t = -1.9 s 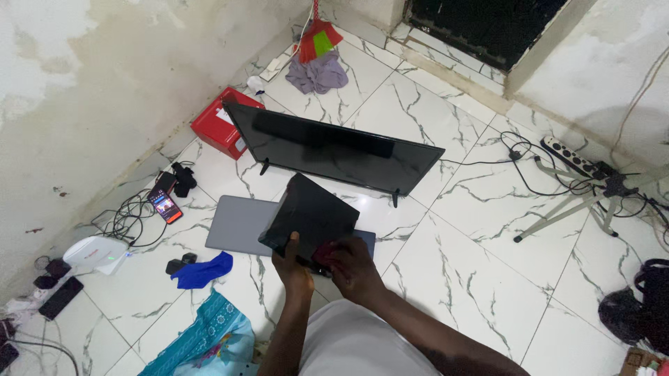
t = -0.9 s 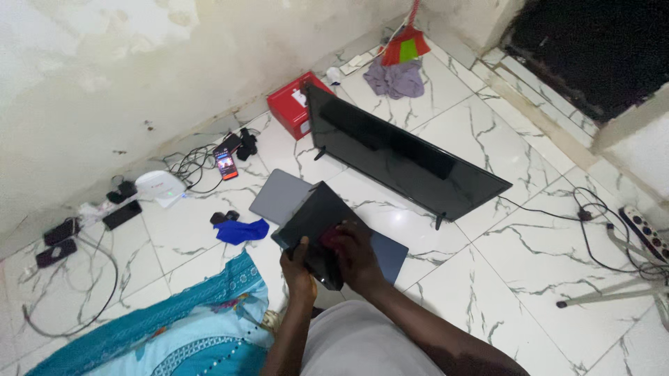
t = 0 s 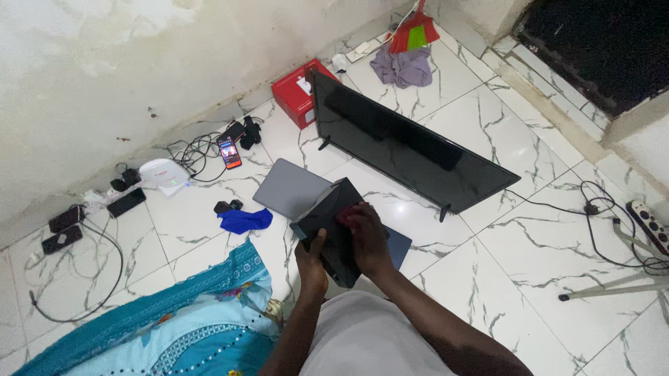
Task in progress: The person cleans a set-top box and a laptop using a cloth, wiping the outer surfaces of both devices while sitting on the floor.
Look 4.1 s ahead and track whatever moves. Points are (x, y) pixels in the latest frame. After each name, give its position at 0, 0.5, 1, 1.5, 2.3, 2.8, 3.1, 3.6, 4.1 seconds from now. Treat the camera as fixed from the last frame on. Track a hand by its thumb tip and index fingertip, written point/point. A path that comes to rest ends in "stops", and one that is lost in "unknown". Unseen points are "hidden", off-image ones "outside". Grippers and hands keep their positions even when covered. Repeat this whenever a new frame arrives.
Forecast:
black set-top box: (333, 228) (373, 222) (389, 223) (397, 227) (388, 221) (384, 232) (388, 226) (395, 241) (394, 246)
maroon cloth: (349, 216) (381, 224) (395, 226) (405, 237) (390, 243) (410, 215) (400, 229) (414, 217) (403, 228)
left hand: (322, 233)/(320, 230) (357, 226)/(356, 222) (371, 224)/(371, 221) (379, 229)/(378, 223) (371, 222)/(370, 222) (380, 234)/(374, 228) (378, 230)/(374, 221) (394, 249)/(388, 244) (392, 254)/(387, 247)
right hand: (352, 230)/(350, 216) (384, 239)/(384, 228) (398, 242)/(397, 230) (406, 253)/(405, 240) (397, 258)/(393, 244) (414, 228)/(419, 206) (406, 242)/(406, 218) (415, 227)/(417, 207) (395, 233)/(402, 219)

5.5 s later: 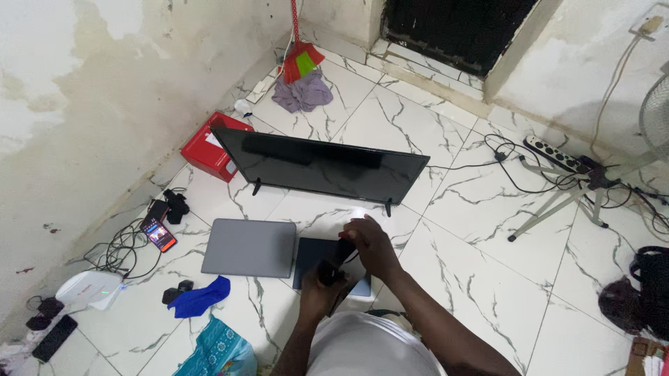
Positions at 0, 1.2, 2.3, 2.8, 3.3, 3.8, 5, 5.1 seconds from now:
black set-top box: (337, 263) (338, 250) (321, 250) (332, 265) (314, 252) (329, 256) (299, 236) (291, 243)
maroon cloth: (346, 234) (338, 236) (357, 217) (357, 216) (358, 233) (351, 215) (331, 250) (317, 250)
left hand: (347, 277)/(338, 270) (326, 263)/(319, 248) (278, 252)/(301, 234) (293, 254)/(314, 246) (269, 253)/(294, 230) (287, 245)/(314, 230) (300, 247)/(280, 239) (287, 252)/(281, 237)
right hand: (350, 230)/(346, 232) (340, 253)/(334, 231) (359, 222)/(357, 215) (352, 216)/(351, 209) (364, 236)/(359, 230) (357, 220)/(342, 228) (313, 270)/(322, 233) (302, 282)/(311, 238)

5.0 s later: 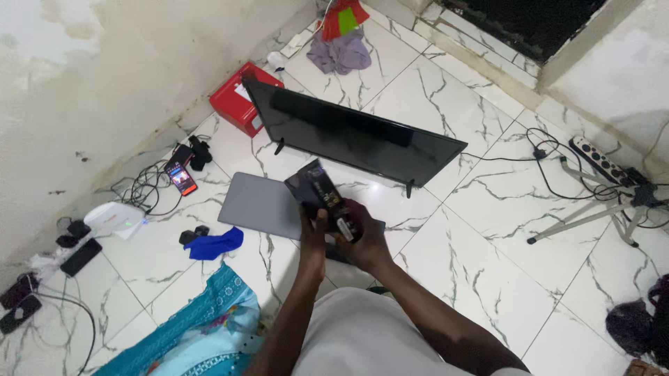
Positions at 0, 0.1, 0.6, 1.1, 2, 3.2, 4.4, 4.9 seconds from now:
black set-top box: (322, 201) (314, 206) (291, 214) (291, 228) (286, 235) (311, 192) (341, 203) (353, 204)
maroon cloth: (352, 219) (338, 217) (305, 245) (294, 219) (288, 225) (316, 226) (379, 171) (374, 173)
left hand: (322, 211)/(302, 201) (309, 214)/(303, 199) (278, 224)/(285, 223) (279, 240)/(285, 240) (273, 251)/(278, 248) (287, 212)/(298, 214) (340, 218)/(330, 203) (353, 227)/(345, 189)
right hand: (332, 236)/(346, 201) (320, 245)/(334, 204) (318, 261)/(300, 232) (297, 231)/(295, 200) (294, 235)/(285, 210) (322, 237)/(316, 211) (375, 176)/(375, 168) (369, 173)/(373, 164)

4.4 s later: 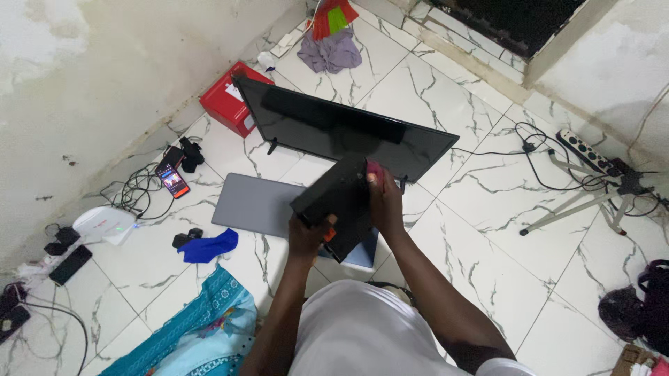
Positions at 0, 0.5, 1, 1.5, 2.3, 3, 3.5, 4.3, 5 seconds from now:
black set-top box: (337, 204) (348, 205) (348, 204) (349, 206) (330, 196) (328, 197) (296, 202) (316, 213) (309, 197)
maroon cloth: (374, 171) (369, 173) (369, 171) (366, 183) hidden hidden (357, 194) (408, 137) (328, 235)
left hand: (335, 219)/(325, 205) (349, 228)/(340, 190) (353, 237)/(344, 199) (355, 238)/(345, 203) (348, 219)/(354, 196) (304, 214)/(306, 206) (286, 215)/(273, 215) (307, 218)/(291, 211) (300, 210)/(287, 206)
right hand: (371, 176)/(370, 168) (364, 173)/(368, 164) (367, 173)/(370, 164) (364, 185)/(364, 179) (358, 185)/(353, 188) (360, 195)/(360, 198) (354, 199)/(356, 193) (406, 161)/(419, 163) (346, 237)/(334, 230)

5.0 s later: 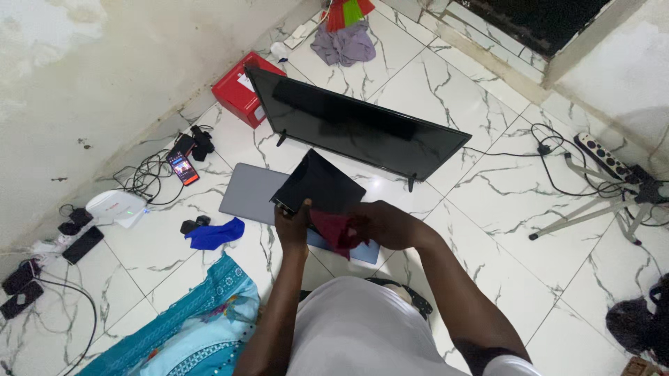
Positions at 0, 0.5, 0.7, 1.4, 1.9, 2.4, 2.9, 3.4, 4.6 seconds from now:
black set-top box: (319, 190) (334, 207) (334, 208) (338, 216) (335, 197) (338, 199) (334, 202) (310, 198) (301, 225)
maroon cloth: (337, 229) (360, 178) (400, 161) (346, 178) (409, 156) (364, 177) (357, 183) (319, 219) (317, 178)
left hand: (309, 203)/(297, 198) (323, 211)/(312, 201) (322, 213)/(310, 202) (331, 215)/(319, 201) (332, 221)/(319, 198) (334, 223)/(321, 198) (332, 220)/(320, 198) (306, 210)/(291, 204) (281, 228)/(272, 221)
right hand: (354, 231)/(342, 224) (373, 176)/(373, 179) (394, 169)/(399, 172) (351, 198)/(337, 174) (407, 187)/(413, 158) (370, 175)/(363, 172) (351, 207)/(354, 174) (338, 241)/(318, 213) (315, 185)/(313, 177)

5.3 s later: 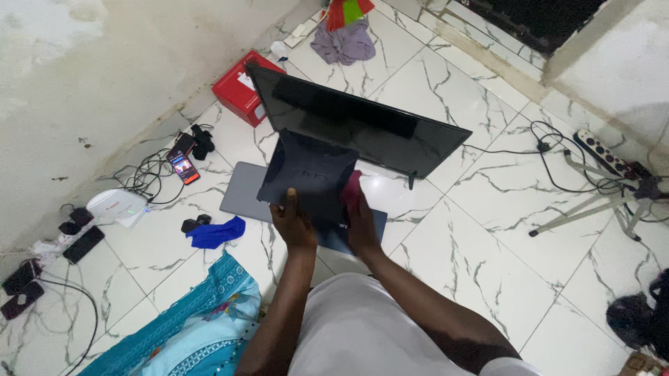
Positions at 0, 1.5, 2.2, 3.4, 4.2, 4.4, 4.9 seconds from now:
black set-top box: (308, 178) (315, 187) (339, 234) (349, 224) (344, 228) (346, 227) (346, 222)
maroon cloth: (351, 191) (379, 218) (365, 212) (386, 238) (372, 238) (370, 251) (370, 236)
left hand: (292, 189)/(285, 190) (301, 208)/(296, 201) (330, 241)/(345, 219) (334, 229)/(316, 213) (323, 233)/(319, 232) (327, 233)/(318, 227) (336, 225)/(326, 217)
right hand: (351, 200)/(353, 185) (384, 214)/(374, 206) (356, 228)/(361, 197) (381, 231)/(374, 240) (365, 238)/(369, 239) (369, 235)/(369, 234) (365, 224)/(362, 229)

